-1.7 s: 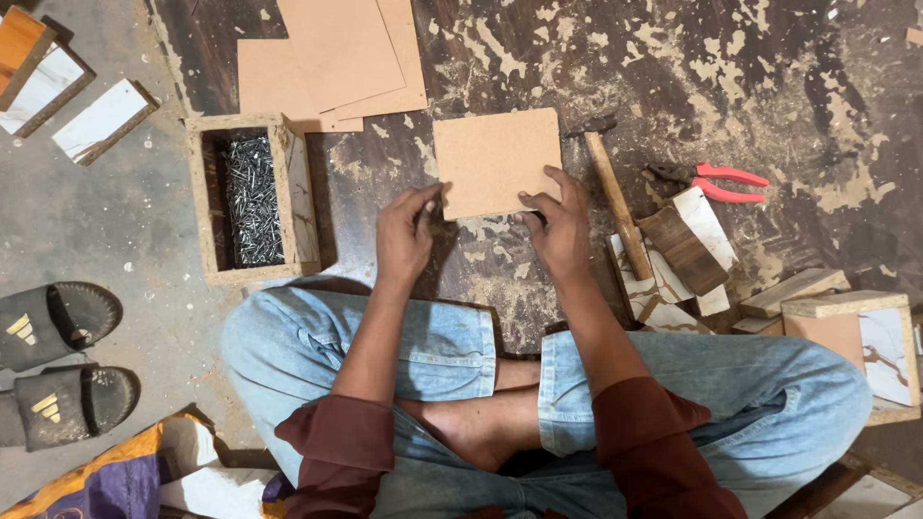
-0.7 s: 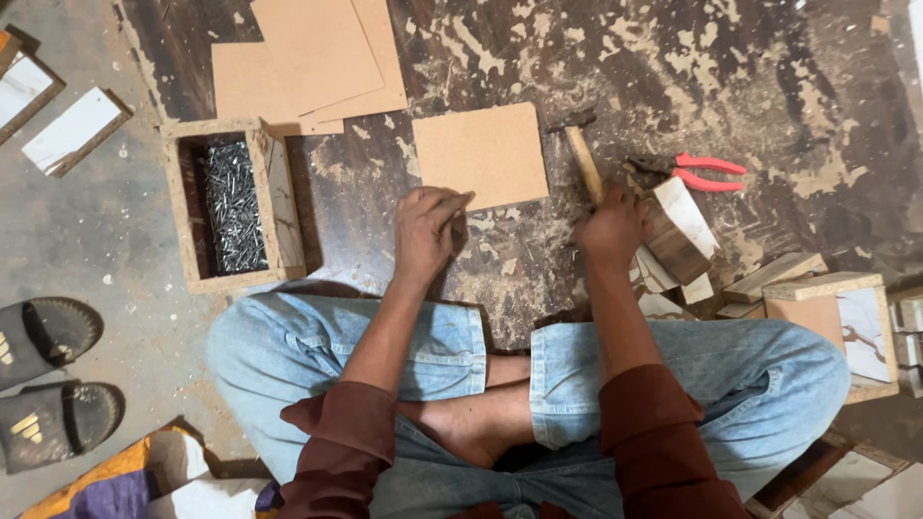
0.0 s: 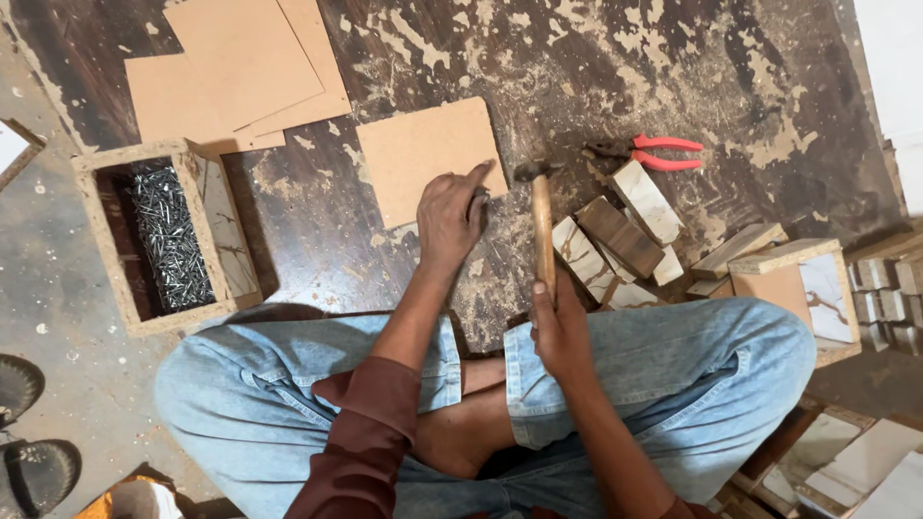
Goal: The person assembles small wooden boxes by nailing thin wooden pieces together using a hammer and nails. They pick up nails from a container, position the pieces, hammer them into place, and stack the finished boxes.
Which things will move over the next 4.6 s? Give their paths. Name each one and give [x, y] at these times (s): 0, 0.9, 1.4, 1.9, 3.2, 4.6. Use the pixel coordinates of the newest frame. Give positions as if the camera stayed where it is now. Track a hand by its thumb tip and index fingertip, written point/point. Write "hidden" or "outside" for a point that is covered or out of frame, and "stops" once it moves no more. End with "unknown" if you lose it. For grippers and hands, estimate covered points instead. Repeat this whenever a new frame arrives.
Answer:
hammer with wooden handle: [542, 238] [533, 257] [538, 239] [526, 254] [526, 250] [464, 248]
left hand: [482, 195]/[488, 163] [457, 210]/[454, 187] [450, 213]/[450, 186] [168, 264]/[166, 257] [377, 224]/[382, 207] [385, 228]/[368, 195]
right hand: [541, 283]/[533, 276] [521, 306]/[532, 281] [525, 287]/[528, 288] [513, 293]/[503, 301] [499, 300]/[503, 291] [464, 314]/[470, 306]

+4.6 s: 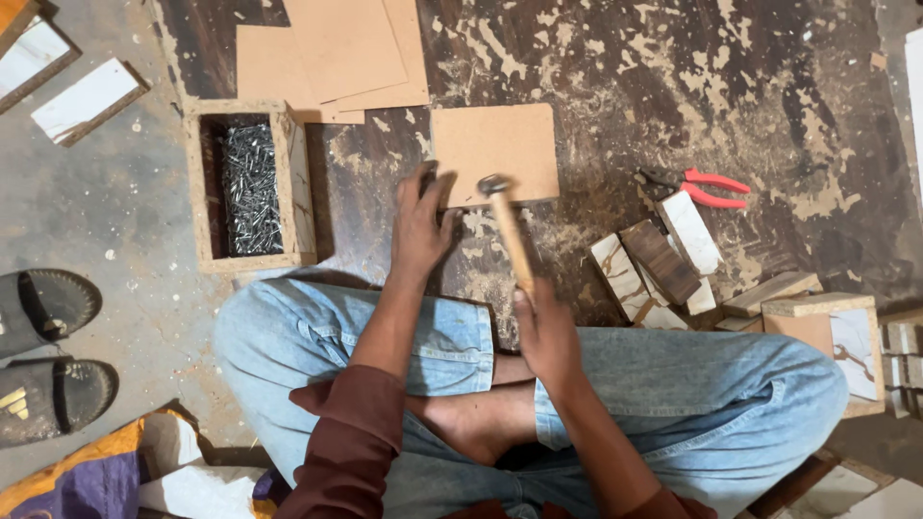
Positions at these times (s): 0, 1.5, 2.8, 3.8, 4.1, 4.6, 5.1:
small wooden tray with tan panel and white sides: [495, 153] [506, 168] [498, 212] [466, 199] [464, 198] [461, 215] [475, 276]
hammer with wooden handle: [513, 245] [586, 148] stops
left hand: [455, 208]/[448, 174] [445, 184]/[436, 154] [462, 245]/[450, 181] [451, 216]/[423, 169] [448, 216]/[421, 168] [461, 226]/[432, 170] [491, 274]/[473, 193]
right hand: [520, 297]/[523, 293] [562, 217]/[576, 177] [466, 245]/[465, 192] [461, 175]/[437, 146] [457, 178]/[436, 144] [483, 197]/[468, 155] [507, 230]/[494, 194]

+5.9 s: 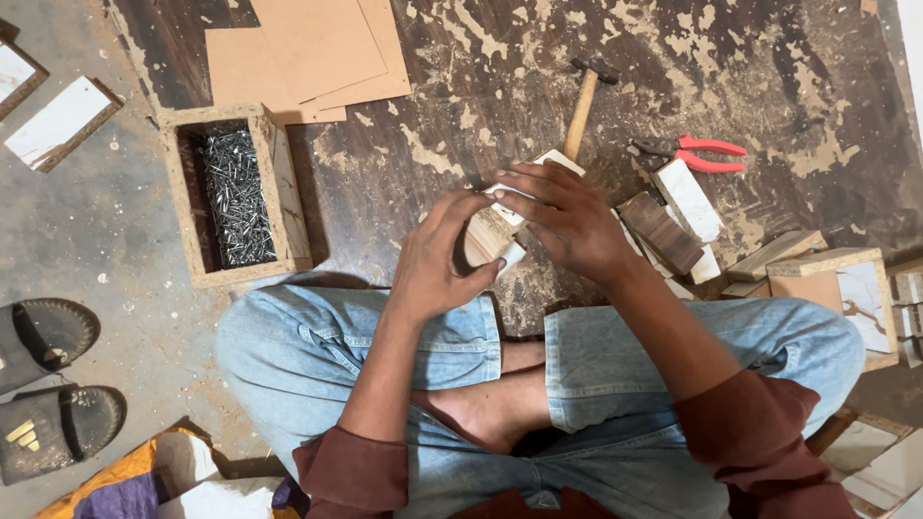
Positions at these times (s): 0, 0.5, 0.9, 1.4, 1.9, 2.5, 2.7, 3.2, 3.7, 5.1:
small wooden tray with tan panel and white sides: [516, 213] [504, 192] [514, 206] [514, 196] [512, 202] [513, 217] [517, 216] [526, 215] [534, 212] [547, 203]
hammer with wooden handle: [581, 115] [581, 115] [581, 115] [581, 115] [581, 115] [581, 115] [581, 115] [581, 115] [581, 115] [619, 121]
left hand: [496, 266]/[482, 199] [478, 247]/[451, 194] [479, 260]/[463, 209] [468, 244]/[469, 193] [465, 245]/[467, 197] [240, 211]/[241, 198] [244, 222]/[239, 212] [258, 210]/[255, 202] [483, 214]/[492, 206] [492, 219]/[488, 186]
right hand: [529, 214]/[500, 196] [505, 206]/[466, 195] [505, 248]/[477, 217] [511, 243]/[484, 209] [497, 250]/[481, 213] [498, 259]/[493, 225] [496, 262]/[493, 224] [499, 262]/[497, 224] [501, 265]/[503, 225] [606, 146]/[613, 143]

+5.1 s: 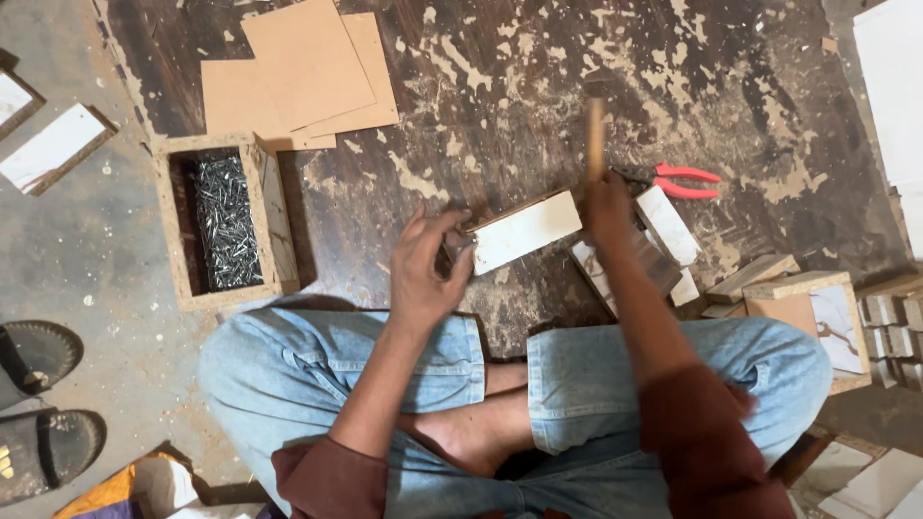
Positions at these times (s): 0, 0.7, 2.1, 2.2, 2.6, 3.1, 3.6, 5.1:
small wooden tray with tan panel and white sides: [522, 232] [514, 234] [498, 244] [497, 245] [496, 244] [509, 240] [510, 237] [498, 240]
hammer with wooden handle: [596, 151] [527, 293] [478, 190] [473, 189] [472, 184] [540, 203] [528, 307] [538, 172]
left hand: [470, 246]/[466, 216] [467, 246]/[457, 209] [459, 254]/[445, 212] [471, 278]/[457, 219] [476, 287]/[457, 227] [482, 281]/[463, 225] [481, 276]/[465, 223] [475, 273]/[469, 215]
right hand: [582, 176]/[588, 173] [555, 368]/[560, 315] [490, 259]/[498, 222] [485, 264]/[491, 224] [482, 262]/[491, 222] [523, 285]/[535, 249] [554, 382]/[568, 336] [496, 252]/[495, 221]

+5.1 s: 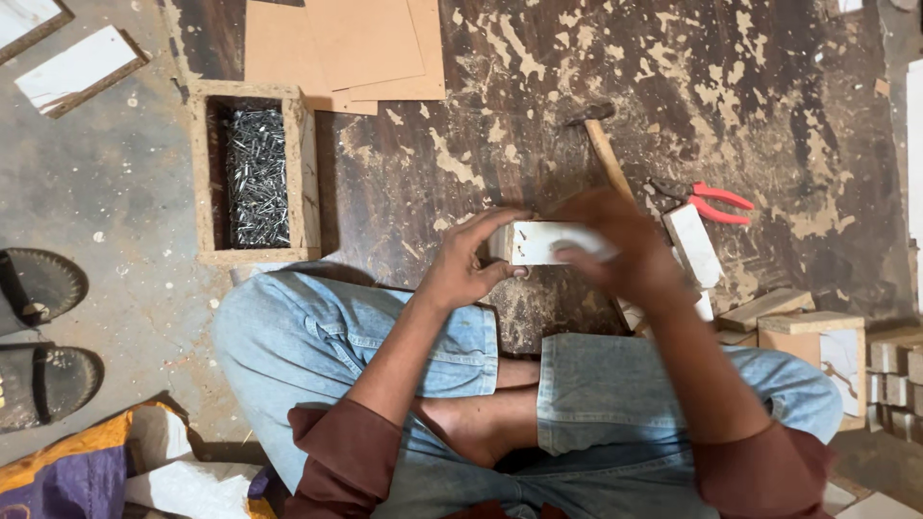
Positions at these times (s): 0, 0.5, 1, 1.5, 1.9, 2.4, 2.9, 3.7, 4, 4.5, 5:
small wooden tray with tan panel and white sides: [555, 242] [546, 245] [551, 247] [547, 251] [560, 253] [565, 246] [561, 249] [562, 251] [561, 251] [562, 254] [539, 194]
hammer with wooden handle: [610, 166] [610, 166] [610, 166] [610, 166] [610, 166] [677, 174] [640, 303] [581, 301] [572, 301] [612, 293] [601, 178]
left hand: [521, 271]/[527, 212] [507, 271]/[515, 215] [513, 270]/[514, 212] [504, 271]/[511, 216] [514, 274]/[517, 217] [511, 271]/[523, 213] [509, 273]/[518, 216] [512, 269]/[526, 216] [518, 273]/[520, 213] [520, 275]/[520, 213] [482, 244]/[470, 198]
right hand: [556, 255]/[560, 223] [525, 240]/[523, 231] [524, 231]/[523, 226] [524, 231]/[520, 224] [666, 164]/[631, 187] [661, 205]/[654, 197] [600, 366]/[624, 310] [578, 365]/[600, 313] [575, 366]/[589, 316] [601, 349]/[632, 305] [633, 211]/[642, 177]

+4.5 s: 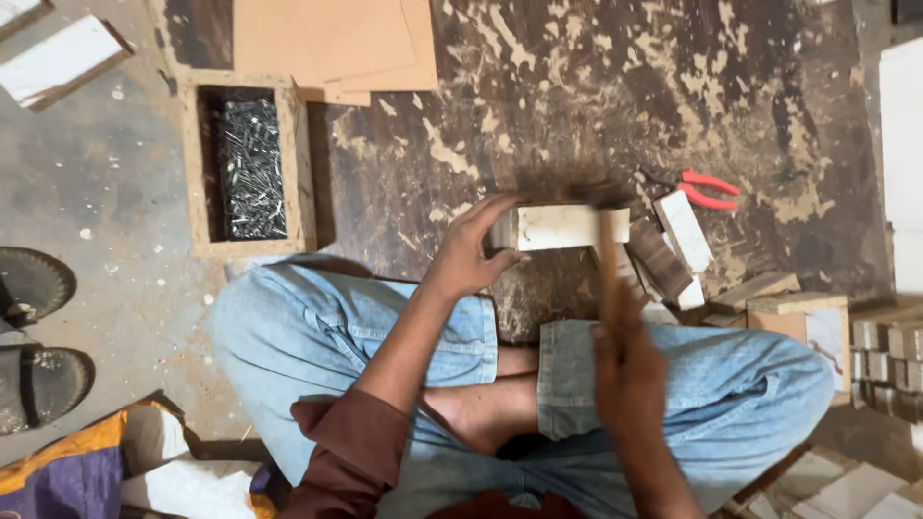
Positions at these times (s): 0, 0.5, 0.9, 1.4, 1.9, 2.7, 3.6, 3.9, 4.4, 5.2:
small wooden tray with tan panel and white sides: [568, 226] [539, 175] outside outside outside outside outside outside [918, 322] hidden
hammer with wooden handle: [610, 274] [593, 165] [575, 161] stops
open chipboard box with marble-pattern lining: [803, 337] [803, 337] [803, 337] [803, 337] [835, 307] [843, 328] [883, 325] [883, 316] [904, 303] hidden
left hand: [521, 256]/[520, 193] [482, 227]/[470, 182] [776, 293]/[829, 269] [916, 314]/outside [839, 306]/[846, 284] [803, 337]/[841, 283] [819, 335]/[873, 288] [821, 332]/[874, 291] [738, 272]/[764, 227] [278, 185]/[175, 123]
right hand: [603, 325]/[633, 280] [627, 194]/[635, 161] outside outside outside [887, 357]/[908, 378] [889, 361]/[888, 371] [909, 350]/[904, 361] unknown

